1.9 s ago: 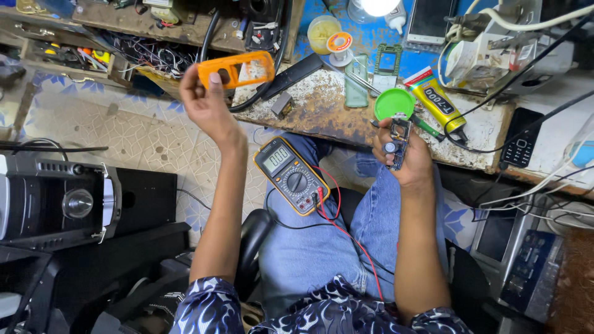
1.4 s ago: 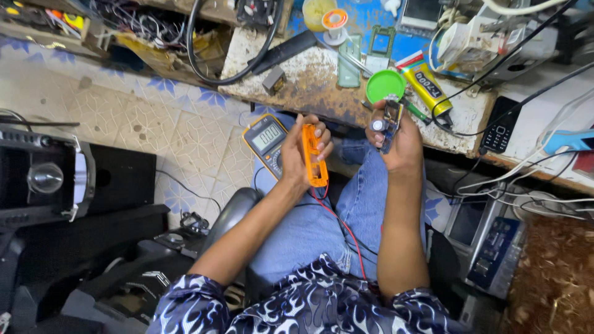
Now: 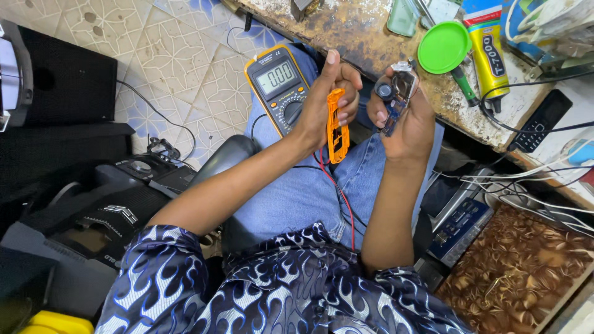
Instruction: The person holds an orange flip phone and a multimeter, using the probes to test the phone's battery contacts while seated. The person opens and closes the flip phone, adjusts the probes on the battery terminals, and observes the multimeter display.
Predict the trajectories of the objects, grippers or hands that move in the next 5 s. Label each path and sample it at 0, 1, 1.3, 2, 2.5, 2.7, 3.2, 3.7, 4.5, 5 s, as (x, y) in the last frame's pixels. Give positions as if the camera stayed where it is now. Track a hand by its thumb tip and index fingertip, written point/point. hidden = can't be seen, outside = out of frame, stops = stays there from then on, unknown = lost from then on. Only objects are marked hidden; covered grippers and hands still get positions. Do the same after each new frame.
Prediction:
orange phone casing: (338, 125) (343, 109) (344, 110) (345, 114) (344, 114) (341, 114) stops
phone circuit board with screen: (398, 98) (387, 101) (365, 96) (361, 88) (363, 91) (359, 96) (359, 100) (359, 98) (359, 101) (356, 103)
left hand: (331, 55)/(360, 87) (328, 53)/(351, 62) (330, 55)/(353, 61) (332, 55)/(359, 63) (332, 55)/(360, 60) (334, 53)/(365, 59) (334, 52)/(370, 59) (343, 54)/(379, 64) (339, 57)/(374, 63) (336, 55)/(368, 58)
right hand: (411, 77)/(386, 73) (394, 85)/(387, 76) (373, 84)/(372, 75) (358, 93)/(363, 66) (346, 95)/(362, 61) (344, 99)/(353, 67) (345, 102)/(347, 72) (347, 98)/(346, 68) (354, 104)/(344, 69) (341, 88)/(335, 69)

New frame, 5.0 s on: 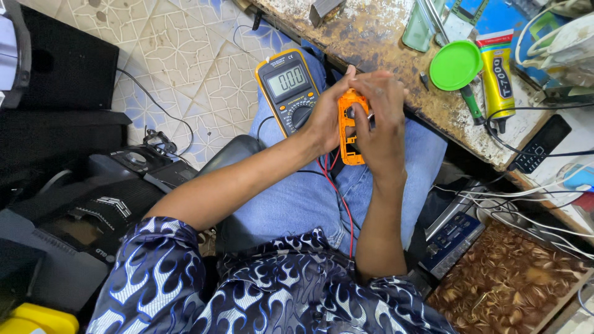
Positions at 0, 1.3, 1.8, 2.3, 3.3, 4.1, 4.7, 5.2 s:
orange phone casing: (351, 127) (350, 145) (347, 139) (350, 134) (342, 117) (346, 106) stops
phone circuit board with screen: (370, 115) (371, 117) (366, 115) (370, 110) (360, 95) (369, 88) stops
left hand: (352, 66)/(382, 71) (363, 94)/(373, 99) (364, 86)/(367, 100) (371, 87)/(376, 78) (326, 55)/(354, 58) (356, 90)/(353, 80) (351, 84)/(353, 74) (347, 79)/(359, 73)
right hand: (356, 99)/(352, 80) (356, 114)/(373, 70) (352, 112)/(358, 75) (354, 107)/(372, 73) (356, 110)/(376, 72) (359, 102)/(378, 70) (365, 87)/(373, 68) (362, 88)/(374, 69)

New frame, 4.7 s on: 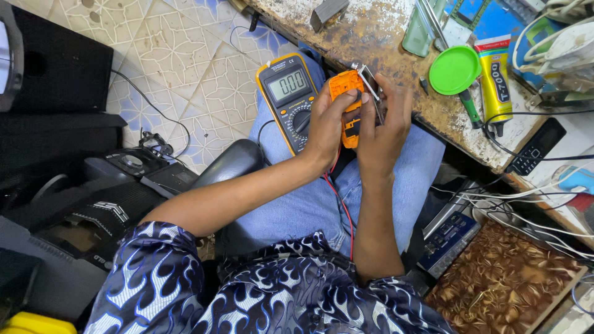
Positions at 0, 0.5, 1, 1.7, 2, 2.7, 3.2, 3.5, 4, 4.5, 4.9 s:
phone circuit board with screen: (372, 94) (372, 94) (371, 95) (371, 90) (370, 89) (353, 94) (355, 98) (358, 98) (365, 92) (369, 87) (367, 86)
left hand: (353, 90)/(355, 79) (350, 85)/(362, 79) (358, 91)/(359, 91) (357, 81)/(367, 69) (371, 72)/(385, 62) (326, 72)/(358, 64) (331, 68)/(360, 74) (331, 64)/(358, 72) (341, 66)/(356, 50) (338, 67)/(355, 51) (336, 69)/(350, 50)
right hand: (368, 94)/(376, 75) (365, 95)/(378, 76) (364, 102)/(380, 77) (362, 101)/(379, 78) (356, 99)/(382, 74) (340, 103)/(364, 77) (363, 103)/(376, 74) (369, 102)/(381, 76) (351, 103)/(377, 77) (370, 101)/(374, 77) (369, 102)/(373, 77)

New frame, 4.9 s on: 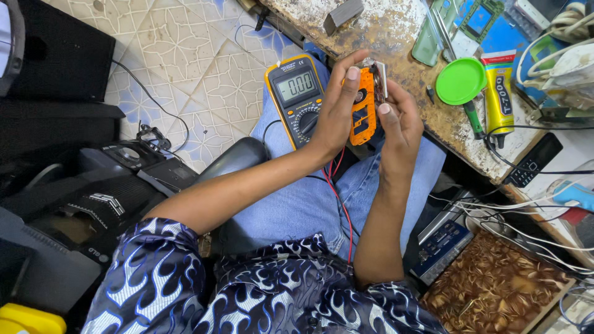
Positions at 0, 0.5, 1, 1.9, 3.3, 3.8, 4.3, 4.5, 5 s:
orange phone casing: (363, 107) (361, 107) (357, 109) (359, 112) (364, 117) (366, 120) stops
phone circuit board with screen: (381, 90) (384, 93) (378, 97) (397, 100) (419, 97) (421, 100) stops
left hand: (353, 72)/(366, 54) (349, 69)/(365, 53) (347, 65)/(365, 55) (358, 65)/(379, 75) (392, 83)/(397, 76) (391, 89)/(397, 84) (404, 100)/(407, 87) (400, 100)/(404, 90) (396, 92)/(396, 86)
right hand: (382, 106)/(386, 82) (373, 107)/(400, 79) (381, 105)/(389, 90) (398, 108)/(403, 98) (421, 106)/(435, 90) (431, 107)/(426, 84) (447, 105)/(399, 90) (447, 105)/(394, 99) (406, 111)/(401, 85)

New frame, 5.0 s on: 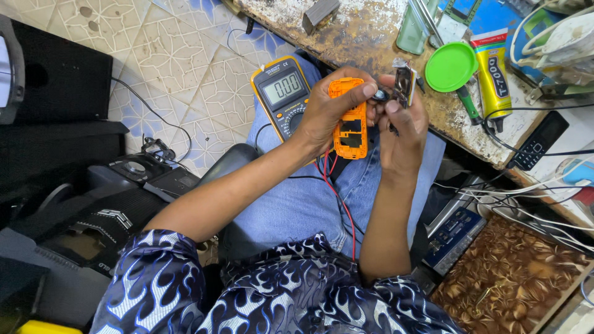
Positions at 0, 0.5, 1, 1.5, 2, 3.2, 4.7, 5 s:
orange phone casing: (350, 119) (351, 118) (352, 114) (351, 121) (346, 134) (345, 128) (347, 115) (346, 119)
phone circuit board with screen: (403, 95) (410, 90) (414, 90) (411, 90) (365, 113) (364, 102) (363, 83) (361, 84)
left hand: (374, 88)/(375, 81) (375, 89)/(377, 79) (376, 91)/(378, 75) (368, 86)/(375, 76) (344, 77)/(369, 92) (339, 76)/(358, 74) (346, 65)/(356, 56) (348, 65)/(359, 59)
right hand: (389, 106)/(384, 78) (396, 101)/(407, 70) (398, 100)/(414, 71) (391, 100)/(418, 68) (350, 128)/(368, 85) (348, 108)/(368, 81) (354, 100)/(353, 101) (353, 97)/(352, 103)

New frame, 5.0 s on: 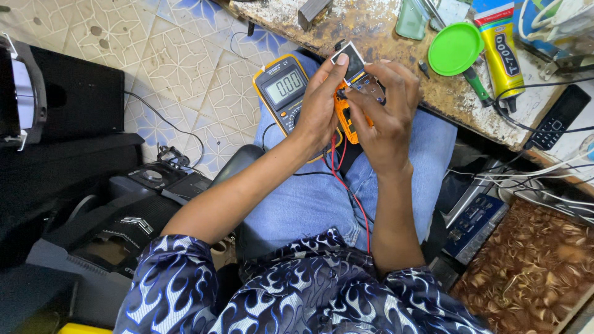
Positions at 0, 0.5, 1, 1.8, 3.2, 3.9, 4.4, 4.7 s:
orange phone casing: (346, 113) (351, 108) (356, 100) (348, 79) (367, 116) (372, 116) (377, 114) (377, 112)
phone circuit board with screen: (357, 76) (360, 72) (375, 72) (367, 85) (356, 98) stops
left hand: (343, 58)/(354, 51) (348, 59)/(355, 50) (354, 95)/(363, 48) (362, 87)/(361, 27) (350, 67)/(378, 43) (354, 62)/(386, 54) (358, 61)/(395, 58) (358, 64)/(395, 60)
right hand: (350, 91)/(349, 97) (350, 93)/(371, 69) (376, 98)/(386, 66) (379, 114)/(376, 73) (370, 95)/(371, 82) (376, 87)/(371, 86) (381, 88)/(381, 79) (380, 87)/(379, 82)

